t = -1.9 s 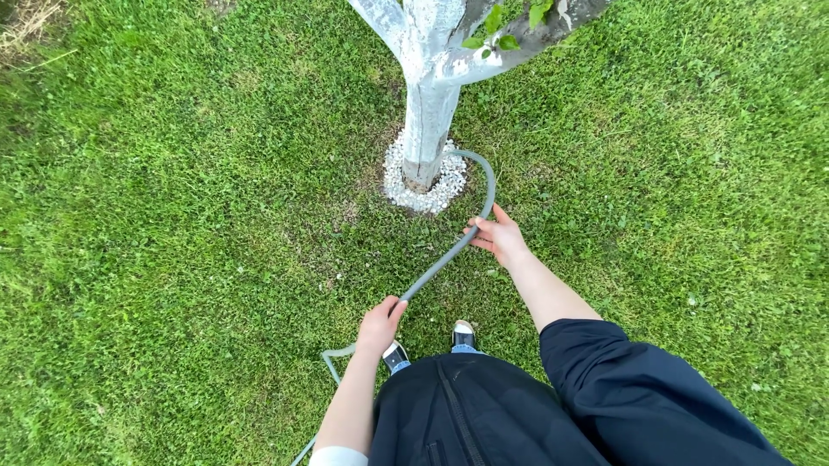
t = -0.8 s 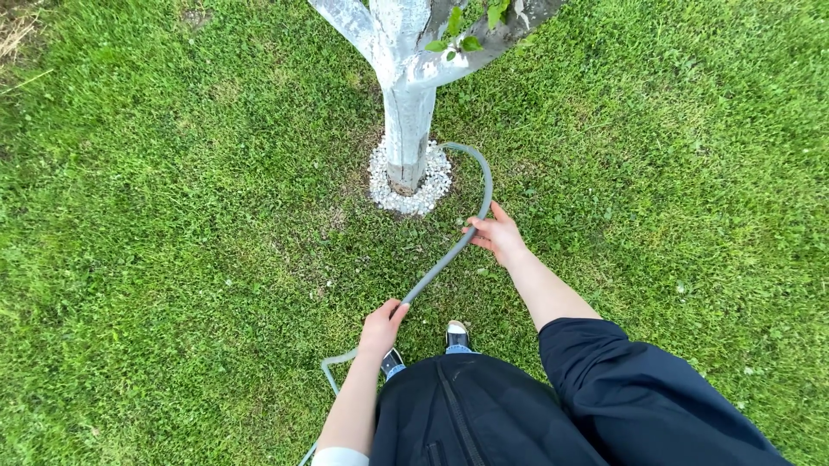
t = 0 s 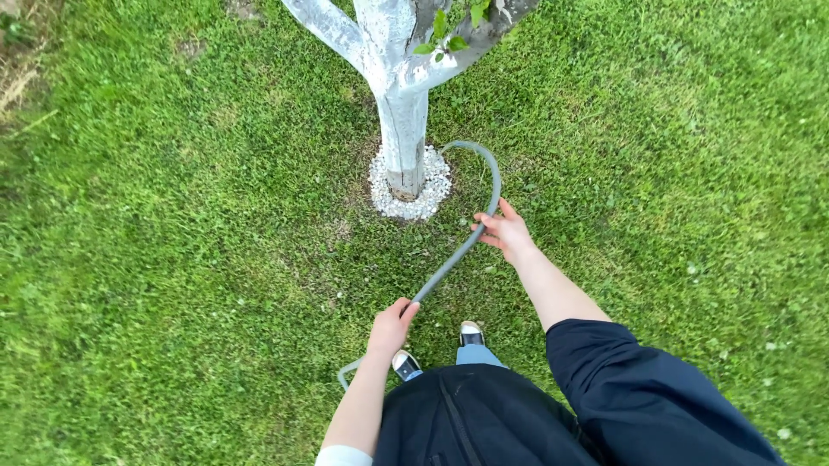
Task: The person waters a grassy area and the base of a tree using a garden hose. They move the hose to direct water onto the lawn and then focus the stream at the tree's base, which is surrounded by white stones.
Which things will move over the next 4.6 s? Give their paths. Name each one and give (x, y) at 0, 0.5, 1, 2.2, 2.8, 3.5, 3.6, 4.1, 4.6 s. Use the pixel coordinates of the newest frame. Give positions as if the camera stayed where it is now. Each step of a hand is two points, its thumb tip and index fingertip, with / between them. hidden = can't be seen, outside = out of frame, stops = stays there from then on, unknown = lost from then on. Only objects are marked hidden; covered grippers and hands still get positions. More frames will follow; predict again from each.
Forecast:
grey garden hose: (447, 265) (451, 257) (536, 228) (584, 199) (596, 170) (581, 150) (581, 148) (566, 150) (555, 145)
left hand: (420, 306)/(417, 308) (425, 299)/(422, 305) (525, 271)/(514, 276) (588, 235)/(576, 241) (612, 203)/(598, 212) (589, 183)/(578, 193) (579, 185)/(576, 198) (568, 186)/(565, 199) (564, 174)/(566, 188)
right hand: (481, 215)/(501, 199) (483, 205)/(500, 189) (560, 174)/(566, 157) (598, 151)/(600, 128) (598, 126)/(594, 107) (585, 108)/(580, 91) (589, 107)/(576, 90) (571, 110)/(556, 97) (551, 105)/(534, 94)

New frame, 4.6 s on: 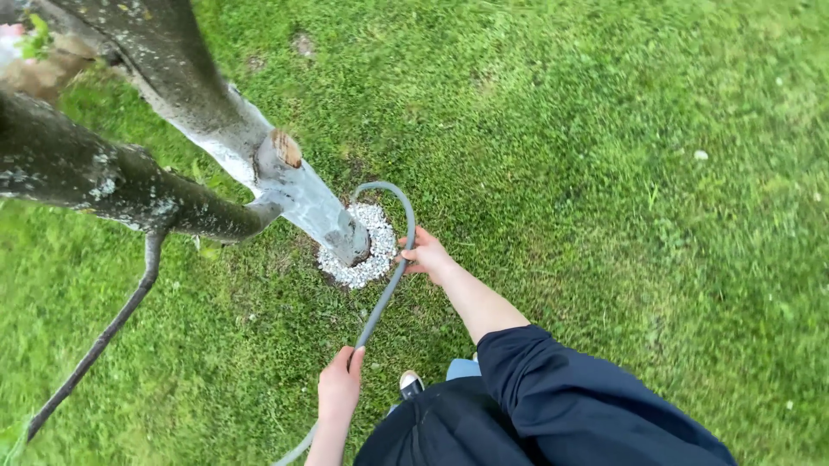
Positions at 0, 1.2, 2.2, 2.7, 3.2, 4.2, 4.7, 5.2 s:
grey garden hose: (381, 306) (372, 319) (373, 340) stops
left hand: (360, 349)/(361, 365) (349, 367)/(350, 376) (352, 384)/(352, 393) (353, 387)/(352, 402) stops
right hand: (403, 253)/(405, 226) (392, 274)/(401, 242) (392, 293)/(400, 263) (393, 295)/(403, 266) (390, 295)/(399, 265) (398, 301)/(406, 271) stops

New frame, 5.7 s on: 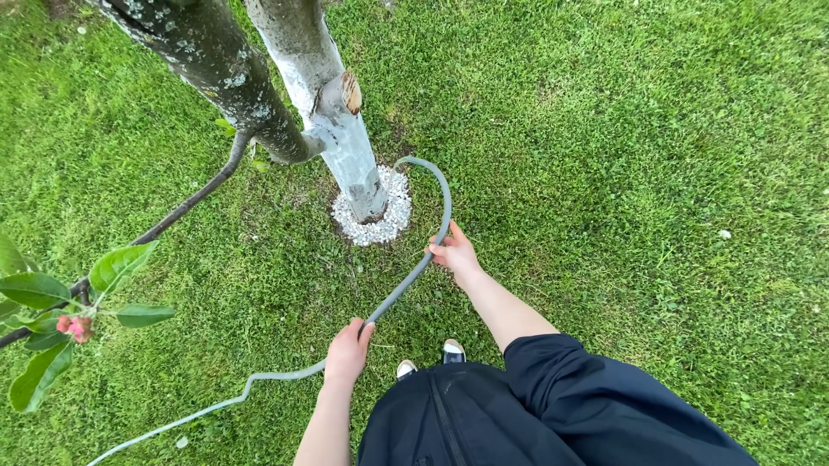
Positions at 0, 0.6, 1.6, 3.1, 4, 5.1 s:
grey garden hose: (400, 289) (393, 265) (386, 227) (382, 237) (391, 243) (395, 250)
left hand: (371, 324)/(366, 336) (369, 302)/(362, 306) (362, 264)/(357, 271) (358, 274)/(352, 282) (366, 277)/(360, 286) (370, 282)/(363, 289)
right hand: (431, 247)/(450, 220) (422, 220)/(445, 197) (417, 182)/(439, 158) (410, 194)/(433, 170) (421, 202)/(446, 181) (427, 210)/(452, 189)

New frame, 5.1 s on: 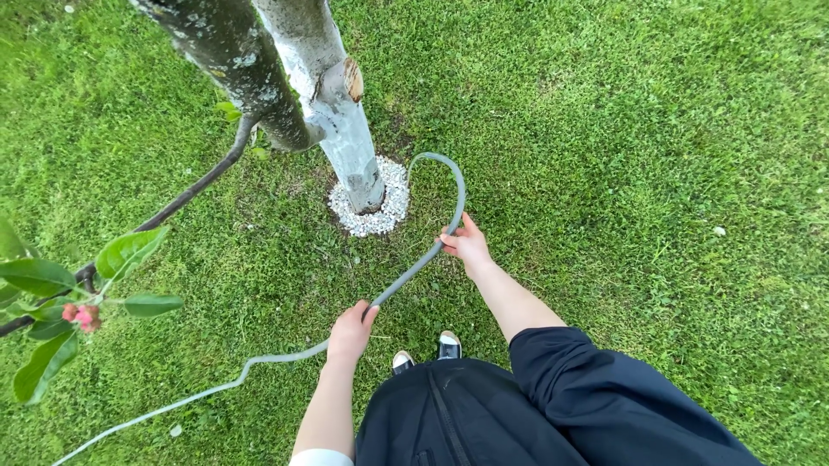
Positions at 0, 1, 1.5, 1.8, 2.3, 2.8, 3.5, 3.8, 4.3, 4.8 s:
grey garden hose: (407, 276) (408, 279) (405, 283) (402, 287) (406, 303) (434, 312) (465, 275) (460, 262) (440, 241) (424, 222)
left hand: (380, 309)/(373, 315) (382, 317)/(374, 323) (379, 321)/(371, 327) (376, 325)/(370, 330) (384, 345)/(378, 350) (406, 352)/(404, 362) (444, 318)/(434, 324) (440, 302)/(430, 311) (422, 277)/(413, 287) (406, 257)/(397, 266)
right hand: (441, 234)/(465, 211) (438, 241)/(461, 220) (435, 242)/(456, 221) (431, 245)/(451, 221) (432, 258)/(452, 232) (462, 268)/(471, 240) (493, 225)/(511, 206) (489, 209)/(506, 191) (466, 186)/(483, 169) (451, 170)/(468, 153)

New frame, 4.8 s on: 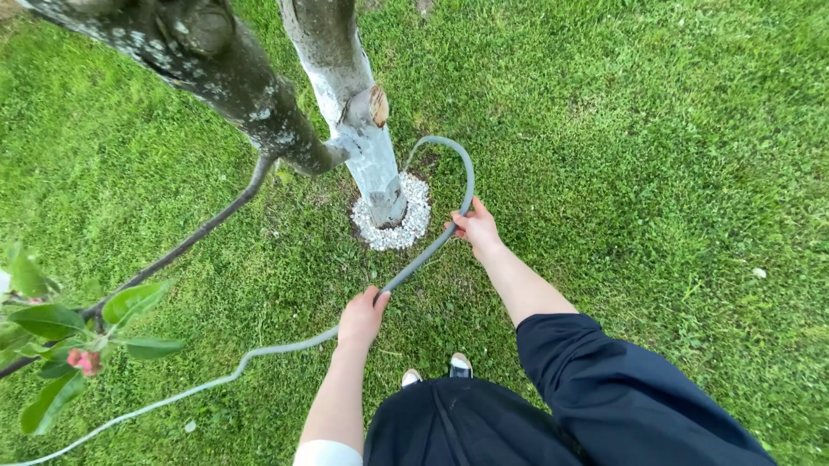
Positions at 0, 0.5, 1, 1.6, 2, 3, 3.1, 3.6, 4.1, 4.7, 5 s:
grey garden hose: (417, 263) (413, 252) (412, 248) (414, 243) (415, 241) (419, 248) (419, 247) (416, 260) (417, 274) (420, 285) (417, 290)
left hand: (392, 298)/(383, 304) (386, 288)/(378, 297) (384, 284)/(377, 291) (386, 279)/(378, 284) (388, 275)/(379, 282) (389, 281)/(381, 287) (389, 282)/(381, 288) (385, 294)/(376, 299) (384, 305)/(376, 310) (386, 315)/(377, 320) (384, 321)/(376, 322)
right hand: (453, 213)/(475, 196) (447, 203)/(468, 186) (448, 201)/(468, 183) (450, 196)/(472, 179) (453, 196)/(474, 178) (457, 205)/(480, 187) (457, 205)/(482, 189) (454, 218)/(478, 201) (460, 237)/(487, 221) (464, 247)/(492, 233) (461, 251)/(489, 237)

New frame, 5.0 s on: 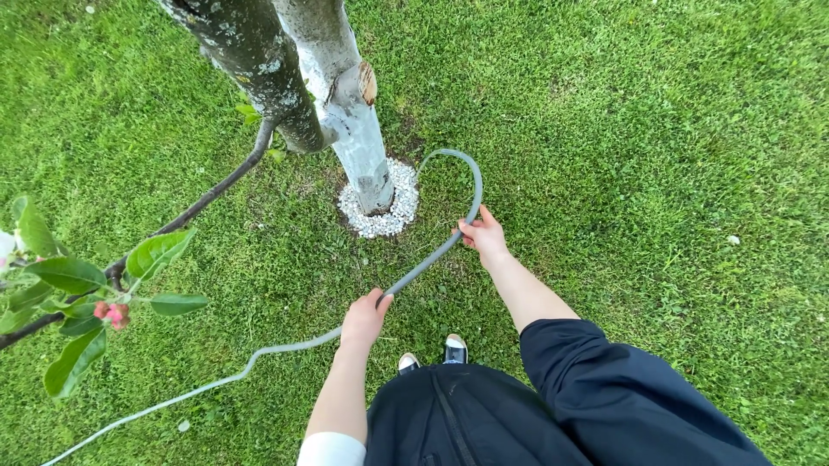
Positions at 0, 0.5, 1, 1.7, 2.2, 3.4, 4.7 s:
grey garden hose: (422, 265) (417, 273) (415, 277) (422, 278) (421, 280) (432, 282) (455, 285)
left hand: (395, 299)/(387, 303) (390, 311)/(382, 313) (387, 313)/(380, 315) (397, 317)/(389, 320) (398, 321)/(389, 323) (405, 319)/(397, 323) (430, 322)/(422, 339)
right hand: (459, 220)/(482, 205) (452, 231)/(475, 215) (447, 233)/(469, 217) (449, 232)/(469, 214) (446, 233)/(465, 213) (464, 239)/(487, 220) (487, 232)/(501, 209)

